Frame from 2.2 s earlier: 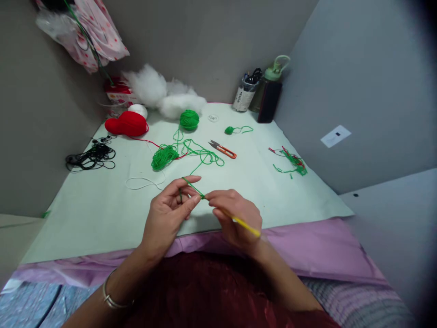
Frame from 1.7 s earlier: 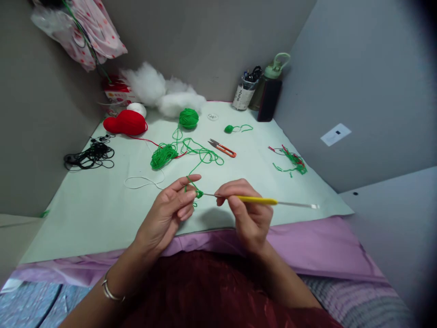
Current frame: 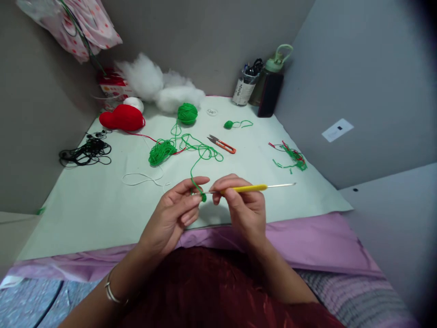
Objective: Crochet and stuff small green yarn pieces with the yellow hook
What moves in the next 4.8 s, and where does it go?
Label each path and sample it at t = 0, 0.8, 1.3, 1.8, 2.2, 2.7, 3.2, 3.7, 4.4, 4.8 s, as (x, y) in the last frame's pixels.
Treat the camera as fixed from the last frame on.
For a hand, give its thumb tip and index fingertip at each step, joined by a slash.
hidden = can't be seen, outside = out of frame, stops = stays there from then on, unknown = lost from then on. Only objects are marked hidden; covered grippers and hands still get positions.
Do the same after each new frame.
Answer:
yellow crochet hook: (249, 189) (256, 200) (258, 193) (242, 192) (243, 193) (245, 183) (234, 237) (237, 235) (244, 223) (227, 233)
left hand: (204, 196)/(206, 180) (204, 193)/(208, 178) (201, 192)/(207, 180) (208, 196)/(210, 181) (200, 186)/(208, 179) (205, 192)/(207, 179) (204, 192)/(199, 173) (201, 196)/(200, 175) (204, 193)/(200, 182) (208, 195)/(209, 179)
right hand: (225, 189)/(215, 189) (226, 196)/(213, 194) (229, 191)/(218, 189) (218, 192)/(208, 190) (220, 190)/(210, 189) (230, 186)/(219, 188) (211, 211)/(200, 202) (211, 213)/(200, 202) (213, 208)/(205, 198) (208, 210)/(199, 200)

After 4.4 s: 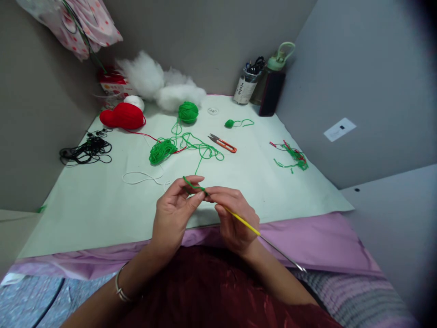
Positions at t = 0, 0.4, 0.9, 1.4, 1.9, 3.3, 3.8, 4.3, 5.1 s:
yellow crochet hook: (244, 222) (228, 233) (228, 228) (250, 187) (249, 218) (238, 190) (231, 188) (235, 188) (242, 198)
small green crochet piece with working yarn: (205, 192) (207, 195) (204, 193) (207, 196) (205, 195) (208, 195) (212, 202) (208, 195) (210, 188)
left hand: (204, 192)/(200, 181) (209, 194)/(210, 178) (211, 196)/(210, 175) (210, 195)/(211, 178) (208, 193)/(211, 178) (212, 195)/(210, 182) (203, 197)/(206, 183) (201, 187)/(198, 179) (212, 192)/(204, 178)
right hand: (213, 207)/(205, 197) (208, 209)/(200, 199) (212, 202)/(202, 196) (226, 187)/(216, 188) (220, 203)/(209, 197) (208, 195)/(210, 192) (210, 199)/(217, 195) (210, 193)/(217, 191) (212, 187)/(214, 189)

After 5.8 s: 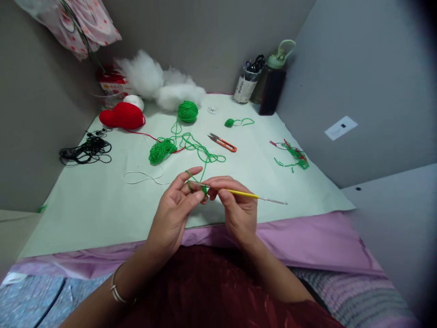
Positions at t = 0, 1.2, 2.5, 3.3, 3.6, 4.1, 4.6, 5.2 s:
yellow crochet hook: (242, 193) (247, 191) (220, 225) (255, 182) (248, 182) (249, 209) (221, 221) (246, 190)
left hand: (206, 189)/(201, 169) (208, 190)/(207, 172) (207, 191)/(206, 172) (205, 188)/(208, 175) (211, 192)/(213, 177) (208, 188)/(208, 175) (210, 189)/(209, 174) (211, 191)/(212, 177)
right hand: (219, 189)/(211, 186) (225, 187)/(214, 187) (207, 206)/(197, 198) (235, 182)/(226, 184) (230, 183)/(218, 185) (221, 197)/(209, 191) (211, 199)/(200, 188) (223, 189)/(213, 188)

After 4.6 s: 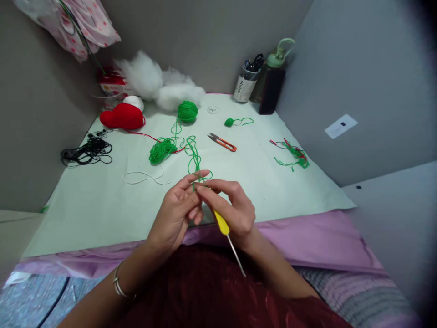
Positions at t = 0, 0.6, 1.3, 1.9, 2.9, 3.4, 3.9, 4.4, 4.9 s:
yellow crochet hook: (221, 220) (245, 189) (221, 230) (222, 225) (252, 186) (262, 189) (259, 196) (249, 198) (252, 183)
small green crochet piece with working yarn: (203, 188) (208, 192) (201, 188) (205, 189) (209, 194) (206, 193) (207, 194) (210, 196) (210, 198)
left hand: (210, 189)/(209, 174) (211, 190)/(211, 177) (206, 188)/(200, 169) (211, 193)/(207, 170) (214, 194)/(214, 184) (208, 192)/(208, 187) (210, 194)/(207, 188) (216, 200)/(202, 167) (210, 200)/(204, 172)
right hand: (210, 198)/(200, 188) (222, 188)/(213, 187) (205, 208)/(192, 200) (210, 200)/(200, 193) (228, 185)/(222, 182) (240, 187)/(230, 186) (233, 192)/(224, 190) (222, 196)/(215, 192) (237, 186)/(227, 189)

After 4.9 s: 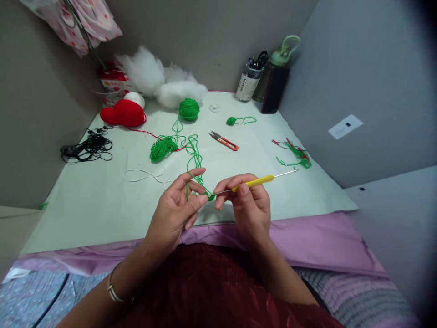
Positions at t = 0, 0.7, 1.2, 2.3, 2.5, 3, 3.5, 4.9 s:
yellow crochet hook: (255, 182) (251, 195) (254, 190) (246, 181) (248, 194) (251, 186) (261, 200) (253, 207)
small green crochet piece with working yarn: (211, 197) (210, 195) (206, 194) (208, 197) (209, 195) (207, 193) (206, 192) (203, 190)
left hand: (211, 199)/(205, 170) (213, 195)/(207, 172) (210, 191)/(209, 181) (212, 194)/(213, 180) (214, 194)/(211, 177) (210, 192)/(208, 178) (207, 192)/(204, 178) (204, 188)/(202, 174)
right hand: (239, 185)/(229, 188) (224, 196)/(212, 192) (232, 190)/(222, 188) (234, 182)/(223, 186) (224, 192)/(214, 191) (237, 187)/(226, 188) (237, 197)/(224, 194) (224, 200)/(210, 198)

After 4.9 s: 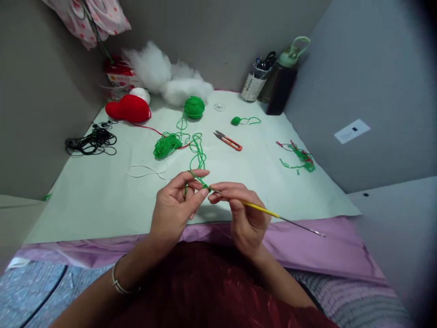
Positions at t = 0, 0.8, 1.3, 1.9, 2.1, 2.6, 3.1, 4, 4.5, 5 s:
yellow crochet hook: (259, 208) (252, 209) (249, 221) (250, 189) (251, 190) (251, 182) (227, 226) (254, 187) (255, 184) (265, 188)
small green crochet piece with working yarn: (208, 189) (206, 188) (207, 191) (212, 197) (210, 194) (210, 197) (209, 190) stops
left hand: (209, 187)/(206, 172) (206, 189)/(204, 175) (210, 189)/(209, 171) (215, 196)/(218, 182) (215, 193)/(216, 180) (217, 196)/(218, 181) (213, 187)/(213, 172) (219, 192)/(216, 172) (217, 192)/(214, 171) (216, 193)/(213, 175)
right hand: (229, 199)/(216, 196) (223, 200)/(210, 197) (222, 203)/(212, 196) (232, 188)/(224, 188) (232, 188)/(223, 188) (242, 181)/(232, 186) (214, 202)/(208, 190) (230, 184)/(222, 182) (235, 183)/(224, 184) (243, 188)/(232, 190)

